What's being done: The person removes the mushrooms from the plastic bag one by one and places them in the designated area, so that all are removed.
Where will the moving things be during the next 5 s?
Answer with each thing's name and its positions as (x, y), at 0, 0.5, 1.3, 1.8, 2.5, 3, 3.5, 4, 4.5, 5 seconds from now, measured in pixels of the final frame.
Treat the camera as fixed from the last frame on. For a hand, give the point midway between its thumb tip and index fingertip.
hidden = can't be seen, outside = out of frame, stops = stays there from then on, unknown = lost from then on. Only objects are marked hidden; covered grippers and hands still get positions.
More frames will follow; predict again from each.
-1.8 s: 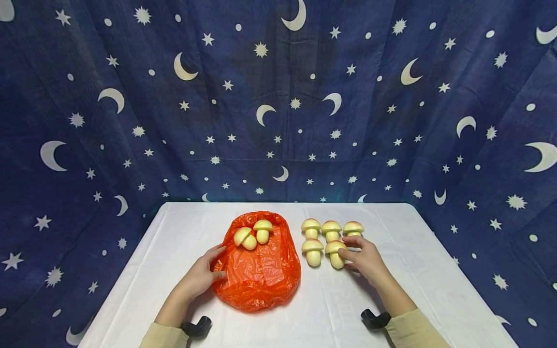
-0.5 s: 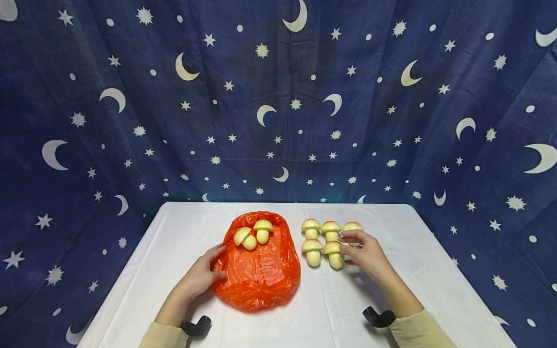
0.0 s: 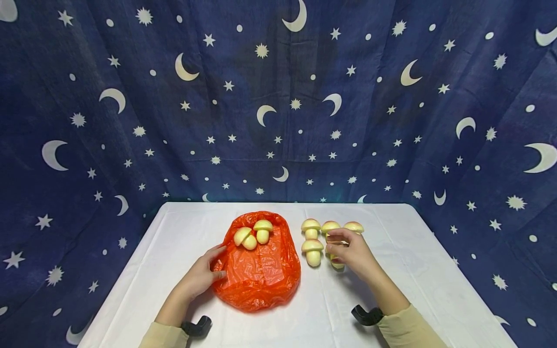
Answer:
right hand: (329, 241) (316, 240) (301, 238) (297, 235) (280, 230) (275, 227) (273, 224) stops

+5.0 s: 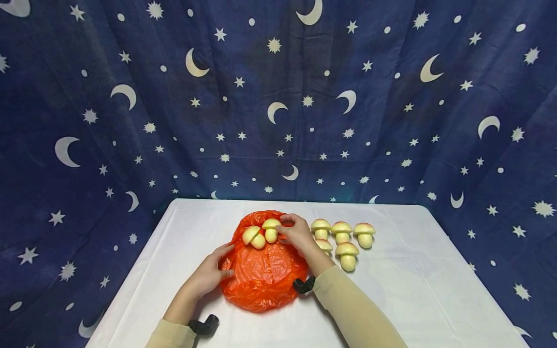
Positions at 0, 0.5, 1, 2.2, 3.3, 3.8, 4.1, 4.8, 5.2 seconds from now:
cream toy mushroom: (272, 229) (271, 230) (270, 230) (269, 232) (272, 237) (273, 241) (275, 242) (281, 244) (286, 244)
right hand: (278, 224) (277, 224) (275, 224) (273, 226) (274, 231) (275, 234) (276, 235) (282, 236) (287, 237)

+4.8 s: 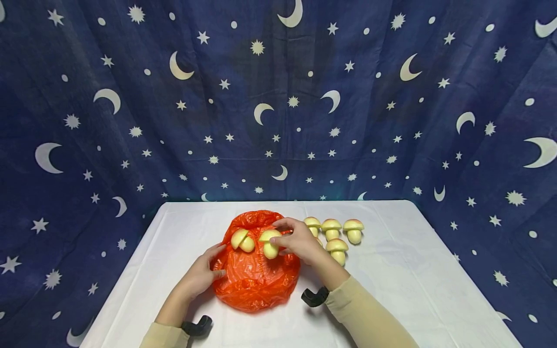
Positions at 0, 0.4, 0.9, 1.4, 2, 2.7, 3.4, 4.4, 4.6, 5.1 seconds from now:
cream toy mushroom: (271, 243) (275, 243) (282, 244) (295, 247) (312, 246) (331, 246) (347, 246) (362, 251) stops
right hand: (272, 235) (277, 235) (285, 235) (297, 239) (315, 236) (335, 237) (351, 238) (366, 244) stops

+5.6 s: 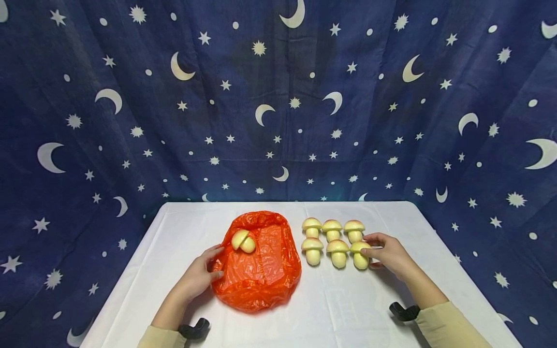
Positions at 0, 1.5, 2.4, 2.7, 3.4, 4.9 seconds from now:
right hand: (365, 247) (369, 245) (371, 236) (365, 235) (344, 235) (302, 237)

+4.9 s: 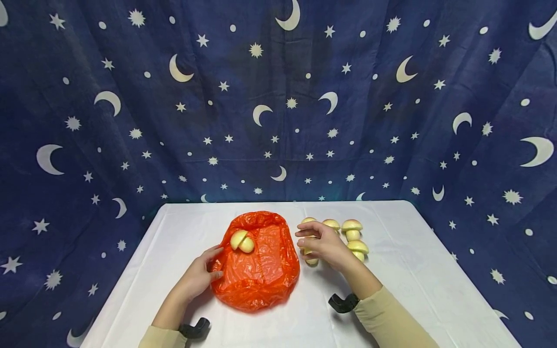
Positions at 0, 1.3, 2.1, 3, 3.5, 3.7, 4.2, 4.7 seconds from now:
right hand: (299, 236) (265, 237) (254, 237) (249, 237) stops

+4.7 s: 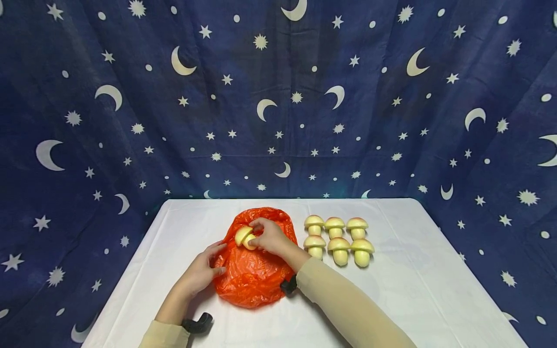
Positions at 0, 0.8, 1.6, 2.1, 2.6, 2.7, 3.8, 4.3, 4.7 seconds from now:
cream toy mushroom: (245, 237) (248, 236) (259, 236) (269, 239) (280, 242) (284, 244) (308, 256) (318, 262) (324, 268)
right hand: (249, 236) (252, 235) (264, 236) (274, 237) (286, 241) (289, 242) (315, 256) (325, 263) (330, 268)

